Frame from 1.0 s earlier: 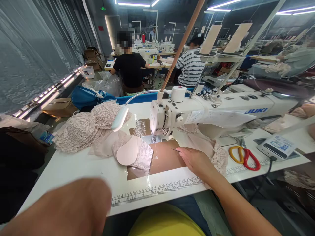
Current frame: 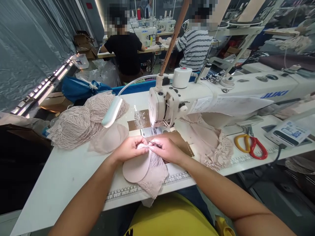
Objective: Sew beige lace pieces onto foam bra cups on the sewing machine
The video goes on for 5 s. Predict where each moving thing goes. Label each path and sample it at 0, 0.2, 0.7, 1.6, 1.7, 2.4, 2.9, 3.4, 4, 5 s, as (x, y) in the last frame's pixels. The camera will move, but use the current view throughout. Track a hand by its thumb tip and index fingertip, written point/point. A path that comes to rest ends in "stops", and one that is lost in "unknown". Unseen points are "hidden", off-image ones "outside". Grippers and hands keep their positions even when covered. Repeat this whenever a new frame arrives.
foam bra cup with beige lace: (145, 170) (144, 170) (146, 172) (150, 173) (152, 176) (152, 177) (153, 178) (152, 177) (168, 175) (168, 174)
foam bra cup with beige lace: (110, 138) (110, 138) (110, 138) (110, 138) (110, 138) (110, 138) (110, 138) (113, 138) (125, 170) (128, 170)
small dark metal thread snips: (154, 144) (154, 145) (156, 147) (158, 146) (155, 146) (155, 149) (154, 151) (156, 152) (152, 142) (149, 145)
left hand: (149, 149)/(147, 147) (149, 149)/(147, 151) (150, 150)/(149, 153) (140, 154)/(146, 146) (144, 153)/(150, 142) (148, 152)/(147, 155) (149, 154)/(148, 159) (132, 141)/(132, 139) (134, 141)/(132, 145) (144, 149)/(140, 154)
right hand: (150, 147)/(151, 151) (154, 142)/(149, 141) (151, 150)/(149, 147) (152, 152)/(151, 149) (148, 152)/(150, 149) (154, 148)/(148, 144) (150, 155)/(147, 153) (151, 156)/(147, 147) (146, 148)/(147, 146) (146, 147)/(143, 145)

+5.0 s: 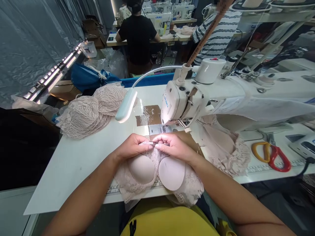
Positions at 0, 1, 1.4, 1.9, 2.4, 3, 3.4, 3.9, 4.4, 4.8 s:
foam bra cup with beige lace: (177, 176) (178, 177) (178, 182) (178, 183) (179, 182) (179, 182) (179, 182) (182, 180) stops
foam bra cup with beige lace: (139, 170) (140, 169) (138, 169) (139, 169) (139, 168) (141, 169) (142, 171) (149, 160) (157, 150) (157, 148)
small dark metal thread snips: (158, 143) (160, 146) (157, 142) (160, 142) (158, 143) (157, 143) (163, 143) (171, 143) (177, 142) (170, 145)
left hand: (154, 147)/(149, 152) (136, 153)/(139, 145) (146, 149)/(149, 139) (152, 147)/(151, 148) (152, 145)/(151, 145) (153, 146)/(151, 148) (156, 148)/(152, 151) (147, 145)/(146, 143) (153, 132)/(150, 132) (153, 125)/(155, 124)
right hand: (156, 145)/(152, 142) (154, 150)/(157, 152) (151, 147)/(153, 148) (153, 144)/(151, 143) (155, 146)/(151, 142) (155, 145)/(153, 145) (153, 142)/(153, 142) (163, 142)/(166, 141) (171, 144)/(179, 148) (172, 145)/(166, 141)

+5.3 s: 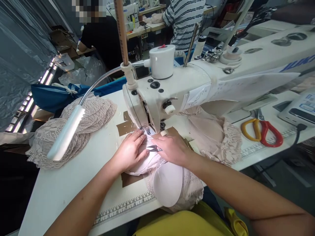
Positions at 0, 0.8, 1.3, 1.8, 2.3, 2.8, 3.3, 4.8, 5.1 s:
foam bra cup with beige lace: (140, 156) (140, 149) (138, 149) (137, 149) (137, 147) (137, 146) (133, 141) (52, 142) hidden
small dark metal thread snips: (155, 149) (156, 149) (155, 150) (155, 150) (155, 148) (156, 148) (156, 146) (105, 139) (196, 138)
left hand: (147, 149)/(147, 136) (138, 147)/(146, 135) (146, 149)/(150, 139) (143, 148)/(150, 141) (143, 146)/(150, 138) (144, 144)/(149, 138) (140, 143)/(146, 133) (68, 147)/(53, 131) (63, 164)/(60, 146)
right hand: (157, 147)/(154, 146) (160, 147)/(155, 145) (161, 148)/(153, 144) (161, 148)/(151, 143) (160, 148)/(152, 141) (159, 148)/(152, 142) (156, 147)/(151, 143) (107, 138)/(97, 140) (186, 141)/(186, 132)

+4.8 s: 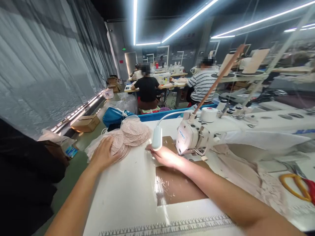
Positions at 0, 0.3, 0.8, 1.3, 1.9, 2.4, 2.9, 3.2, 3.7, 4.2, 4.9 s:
small dark metal thread snips: (152, 152) (233, 173) (273, 187) (234, 216) (263, 219) (244, 189) (269, 181) (287, 175) (184, 209) (203, 188) (229, 187)
foam bra cup with beige lace: hidden hidden hidden (235, 184) outside (145, 217) (142, 213) (146, 217) (165, 235) outside outside
foam bra cup with beige lace: hidden hidden hidden hidden hidden hidden hidden hidden (142, 195) (147, 192) (133, 200)
beige mesh piece with lace band: hidden (250, 172) (256, 200) (257, 211) (230, 184) (242, 190) (251, 185) (255, 182) stops
left hand: (120, 151)/(115, 137) (121, 162)/(120, 148) (210, 197)/(207, 189) (235, 167)/(225, 160) outside (133, 191)/(128, 182) (127, 192)/(128, 185) (141, 197)/(141, 193) (181, 219)/(179, 208) (179, 225)/(181, 198) (155, 202)/(156, 184)
right hand: (153, 151)/(146, 151) (223, 173)/(221, 166) (258, 180)/(253, 182) (237, 215)/(226, 210) (263, 217)/(241, 205) (246, 190)/(230, 180) unknown

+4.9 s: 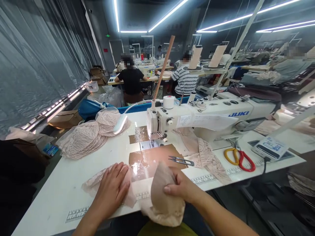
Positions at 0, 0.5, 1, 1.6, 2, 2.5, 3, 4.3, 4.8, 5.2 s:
foam bra cup with beige lace: (164, 197) (160, 192) (156, 187) (154, 199) (150, 195) (147, 178) (150, 186) (147, 199) (149, 197) (151, 194)
foam bra cup with beige lace: (106, 183) (76, 184) stops
left hand: (125, 181)/(128, 167) (113, 190)/(111, 165) (133, 190)/(136, 190) (146, 202)/(152, 192) (142, 185)/(144, 197) (124, 183)/(145, 175) (128, 216)/(129, 216) (143, 192)/(143, 191) (147, 186)/(143, 188) (148, 175)/(144, 181)

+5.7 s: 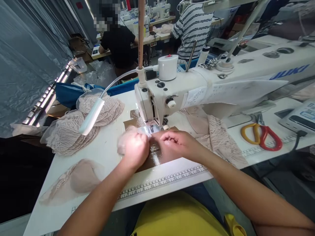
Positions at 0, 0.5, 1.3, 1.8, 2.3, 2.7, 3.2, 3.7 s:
foam bra cup with beige lace: (131, 140) (140, 145) (138, 140) (137, 137) (121, 154) (121, 154) (117, 156) (86, 176)
foam bra cup with beige lace: (75, 180) (75, 180) (75, 180) (75, 180) (75, 180) (83, 197) (156, 181) (143, 186)
left hand: (143, 141)/(142, 146) (160, 163)/(153, 171) (149, 137)/(154, 134) (146, 136)/(149, 129) (92, 156)/(92, 150) (58, 190)/(65, 193) (128, 160)/(128, 152) (138, 209)/(140, 175)
right hand: (167, 141)/(161, 142) (161, 143)/(157, 145) (161, 139)/(153, 136) (161, 139)/(153, 137) (157, 142)/(152, 140) (141, 184)/(135, 164) (168, 169)/(163, 163) (159, 208)/(159, 214)

